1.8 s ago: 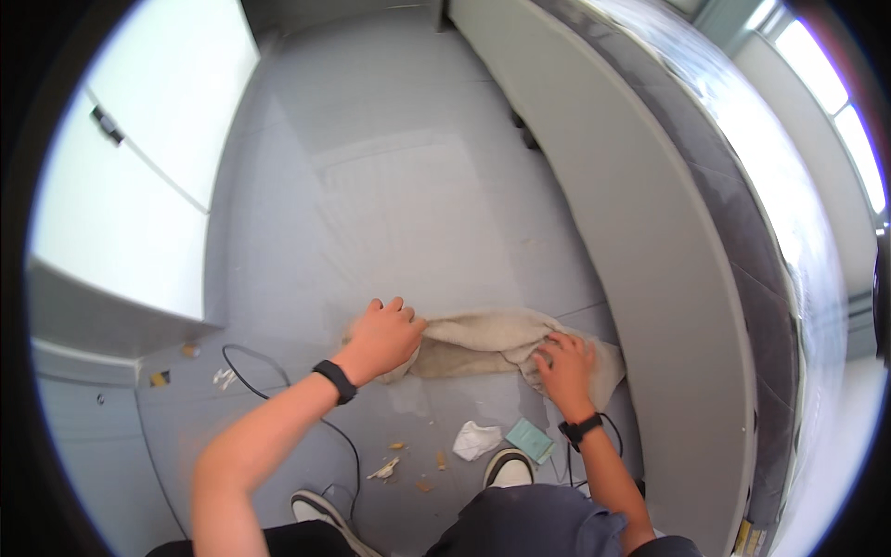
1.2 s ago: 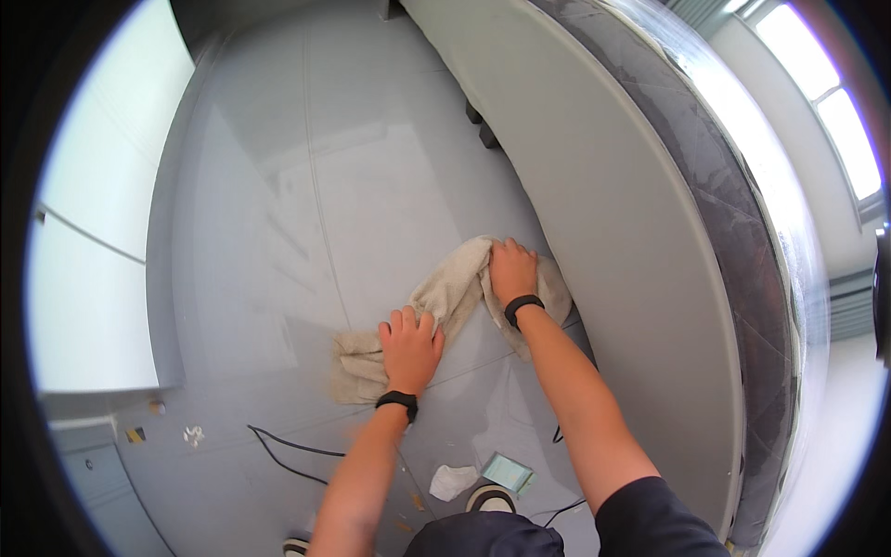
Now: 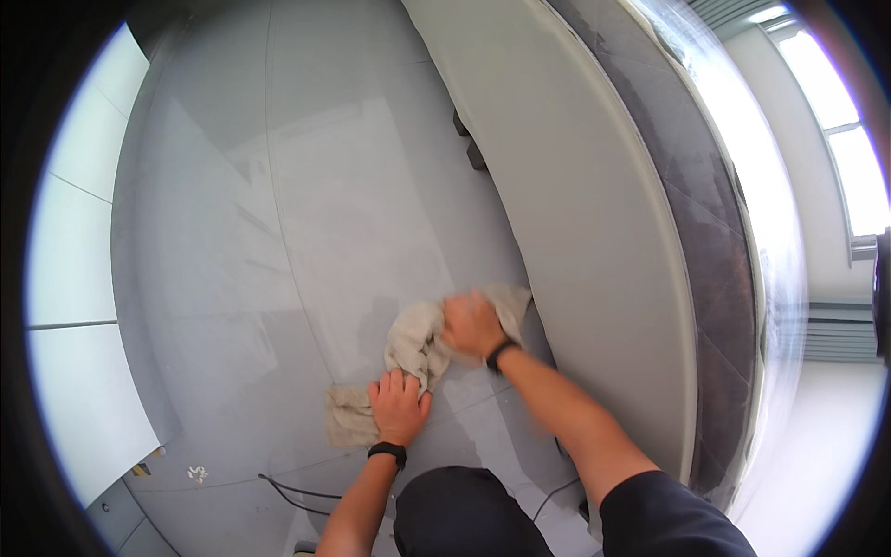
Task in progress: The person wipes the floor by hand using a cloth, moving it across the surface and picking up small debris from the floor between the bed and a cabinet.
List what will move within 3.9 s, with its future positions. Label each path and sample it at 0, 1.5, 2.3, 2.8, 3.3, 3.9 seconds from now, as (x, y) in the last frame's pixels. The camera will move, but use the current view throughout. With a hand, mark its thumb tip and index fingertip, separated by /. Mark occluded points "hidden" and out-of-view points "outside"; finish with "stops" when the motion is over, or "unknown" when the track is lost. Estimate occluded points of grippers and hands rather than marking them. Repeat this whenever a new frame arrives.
beige cleaning cloth: (420, 344) (418, 320) (417, 325) (416, 322) (420, 331) (414, 315)
right hand: (434, 312)/(442, 302) (432, 292)/(441, 266) (419, 313)/(430, 290) (423, 293)/(433, 269) (434, 306)/(447, 286) (413, 282)/(424, 260)

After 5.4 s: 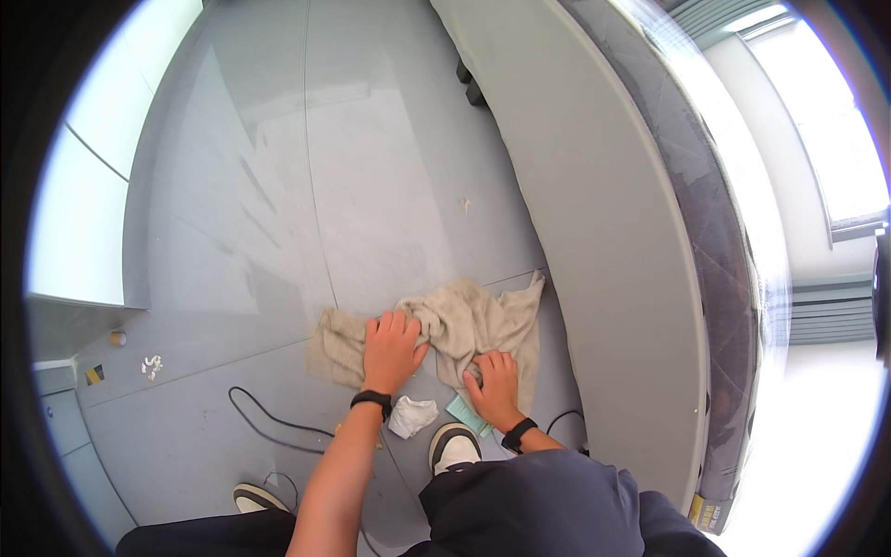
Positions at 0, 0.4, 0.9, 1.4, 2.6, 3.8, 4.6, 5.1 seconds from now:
right hand: (468, 369)/(476, 352) (486, 224)/(485, 218) (470, 214)/(469, 204) stops

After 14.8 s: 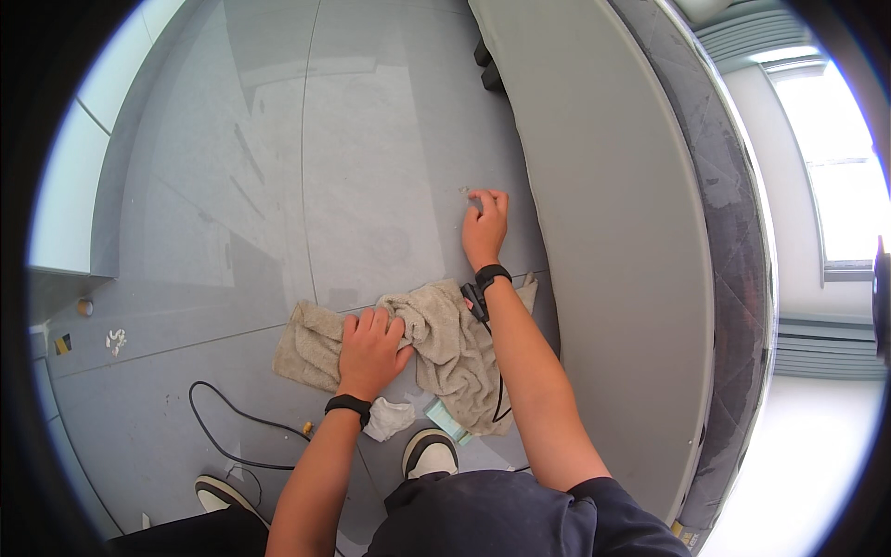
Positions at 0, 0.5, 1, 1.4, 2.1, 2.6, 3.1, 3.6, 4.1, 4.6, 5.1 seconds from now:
right hand: (476, 209)/(471, 201) (477, 209)/(472, 194) (475, 208)/(468, 194) (474, 209)/(468, 193) (473, 210)/(468, 196) (472, 210)/(467, 195) (474, 209)/(469, 192) (472, 209)/(467, 191) (474, 208)/(468, 195) (478, 212)/(487, 213) (487, 334)/(505, 312)

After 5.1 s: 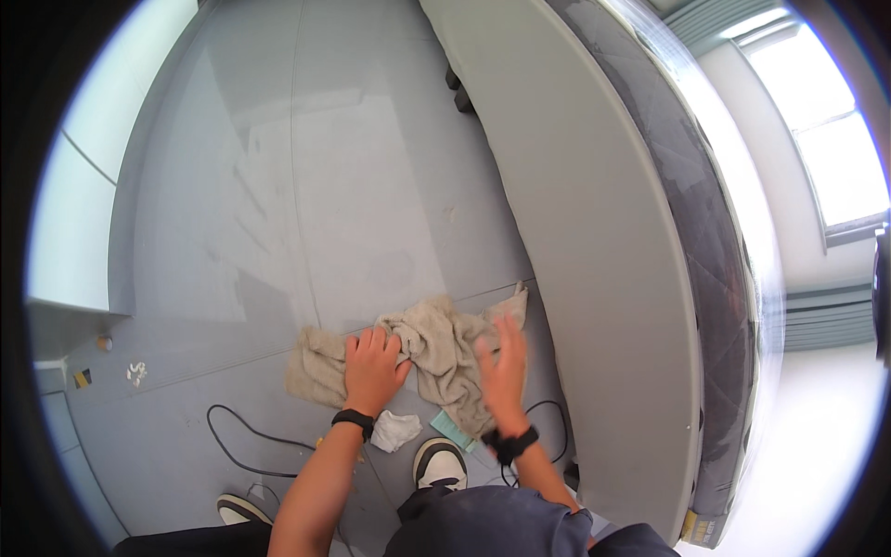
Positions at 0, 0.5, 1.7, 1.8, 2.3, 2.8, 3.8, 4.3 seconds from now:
beige cleaning cloth: (422, 352) (443, 278) (412, 229) (350, 212) (212, 345) (474, 334) (156, 263) (187, 417)
left hand: (405, 363)/(394, 349) (417, 349)/(420, 321) (409, 320)/(413, 293) (357, 306)/(360, 280) (276, 408)/(275, 400) (471, 385)/(473, 377) (188, 313)/(184, 302) (258, 440)/(251, 433)
right hand: (481, 343)/(498, 320) (477, 201)/(496, 189) (428, 199)/(463, 177) (352, 188)/(379, 158) (214, 334)/(193, 335) (506, 297)/(530, 275) (161, 250)/(151, 248) (206, 407)/(199, 412)

